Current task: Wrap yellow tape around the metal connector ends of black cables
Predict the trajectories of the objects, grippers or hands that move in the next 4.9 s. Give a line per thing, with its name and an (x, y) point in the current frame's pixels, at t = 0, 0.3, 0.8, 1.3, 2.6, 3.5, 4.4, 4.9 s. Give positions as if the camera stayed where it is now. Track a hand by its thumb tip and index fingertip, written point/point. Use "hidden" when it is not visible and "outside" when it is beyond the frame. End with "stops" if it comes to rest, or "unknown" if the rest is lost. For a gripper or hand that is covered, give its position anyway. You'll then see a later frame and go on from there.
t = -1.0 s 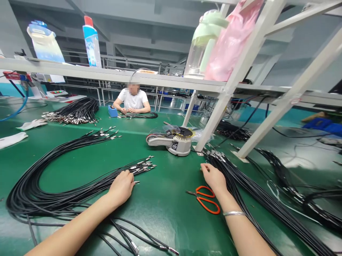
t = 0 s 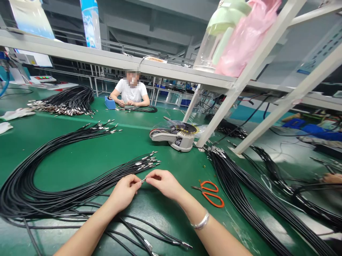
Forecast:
right hand: (148, 178)/(145, 180) (149, 181)/(146, 182) (169, 150)/(167, 153) (187, 130)/(186, 131) (144, 180)/(143, 185) (144, 180)/(142, 185) (143, 178)/(141, 182) (148, 176)/(144, 177)

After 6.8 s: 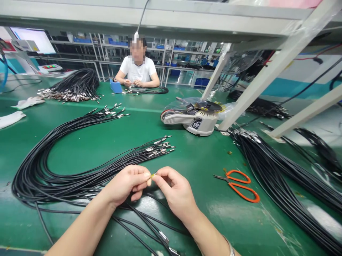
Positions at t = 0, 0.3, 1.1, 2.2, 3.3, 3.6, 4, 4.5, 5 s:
black cable with metal connector: (152, 176) (150, 181) (159, 178) (155, 185) hidden hidden hidden hidden hidden
black cable with metal connector: hidden hidden hidden hidden hidden (178, 158) (190, 161) (183, 165) (182, 162)
piece of yellow tape: (153, 176) (150, 181) hidden (159, 184) hidden hidden hidden hidden hidden
left hand: (154, 174)/(150, 184) (151, 182)/(145, 190) (160, 178)/(160, 188) (155, 187)/(154, 191) (161, 159)/(163, 160) (167, 159)/(169, 162) (190, 164)/(194, 166) (179, 169)/(183, 170) (178, 165)/(181, 161)
right hand: (154, 175)/(154, 179) (154, 181)/(152, 183) (160, 179)/(161, 183) (162, 182)/(165, 188) (185, 178)/(187, 185) (185, 150)/(184, 157) (190, 159)/(189, 156) (209, 119)/(204, 122) unknown

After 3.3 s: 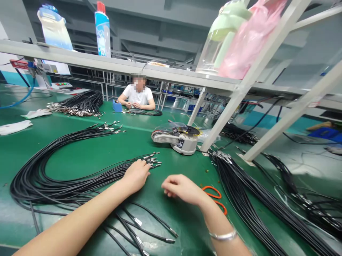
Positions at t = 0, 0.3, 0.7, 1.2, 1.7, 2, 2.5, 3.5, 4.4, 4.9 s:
black cable with metal connector: hidden (161, 170) (169, 172) (164, 177) (163, 173) (164, 173) (162, 169) (166, 175) (166, 175) (164, 173)
piece of yellow tape: hidden hidden hidden hidden hidden hidden (184, 131) (167, 177) (166, 177) (164, 174)
left hand: (147, 170)/(148, 172) (151, 171)/(153, 174) (169, 175)/(173, 178) (161, 180)/(164, 182) (159, 176)/(162, 173) (161, 175)/(163, 174) (158, 173)/(162, 169) (159, 180)/(168, 179) (159, 180)/(169, 175) (158, 176)/(162, 173)
right hand: (163, 186)/(164, 192) (167, 164)/(166, 170) (168, 171)/(169, 169) (188, 140)/(184, 142) unknown

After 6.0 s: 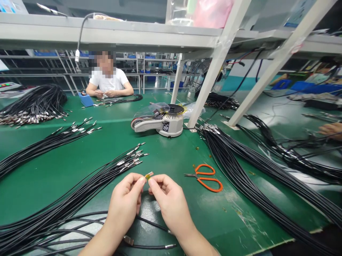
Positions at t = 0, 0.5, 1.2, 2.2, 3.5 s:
black cable with metal connector: (148, 176) (148, 176) (147, 179) (150, 184) (158, 214)
piece of yellow tape: (148, 176) (148, 177) (147, 179) (150, 184) (164, 213)
left hand: (146, 176)/(145, 186) (146, 176)/(145, 186) (146, 179)/(144, 191) (148, 182)/(150, 192) (148, 219)/(150, 219)
right hand: (150, 178)/(148, 182) (149, 178)/(148, 183) (148, 179)/(148, 184) (153, 177)/(154, 184) (168, 211)/(169, 216)

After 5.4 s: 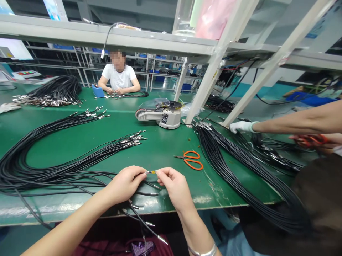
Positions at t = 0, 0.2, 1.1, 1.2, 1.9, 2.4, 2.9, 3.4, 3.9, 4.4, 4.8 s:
black cable with metal connector: (150, 172) (151, 172) (153, 175) (154, 175) (155, 180) hidden hidden hidden hidden hidden hidden
left hand: (147, 173)/(150, 178) (149, 172)/(150, 181) (153, 175)/(152, 182) (153, 174)/(153, 181) (153, 178)/(151, 189) (124, 154)/(127, 157) (126, 158)/(131, 157) (132, 155)/(136, 151) (132, 153)/(137, 152) (132, 153)/(137, 154) (132, 157)/(136, 157)
right hand: (157, 170)/(157, 175) (157, 170)/(157, 174) (158, 173)/(157, 177) (159, 175)/(157, 178) (157, 179)/(157, 184) (165, 176)/(166, 184) (138, 149)/(134, 143) (133, 150)/(135, 154) (133, 149)/(135, 152) (133, 151)/(135, 153) (132, 154)/(134, 156)

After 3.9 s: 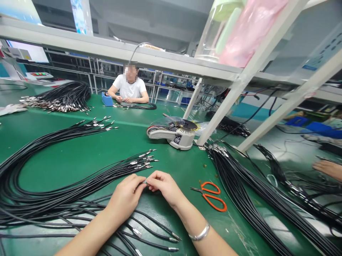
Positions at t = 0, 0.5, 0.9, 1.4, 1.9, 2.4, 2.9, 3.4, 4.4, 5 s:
piece of yellow tape: hidden hidden hidden hidden hidden (144, 190) (141, 186) (142, 185) (142, 187) (141, 184)
right hand: (146, 179)/(148, 182) (147, 181)/(148, 184) (145, 185)/(147, 187) (192, 129)/(190, 130) (195, 126)/(192, 127) (145, 191)/(141, 193) (141, 187)/(138, 190) (142, 187)/(138, 190) (141, 187)/(138, 191) (151, 188)/(146, 185)

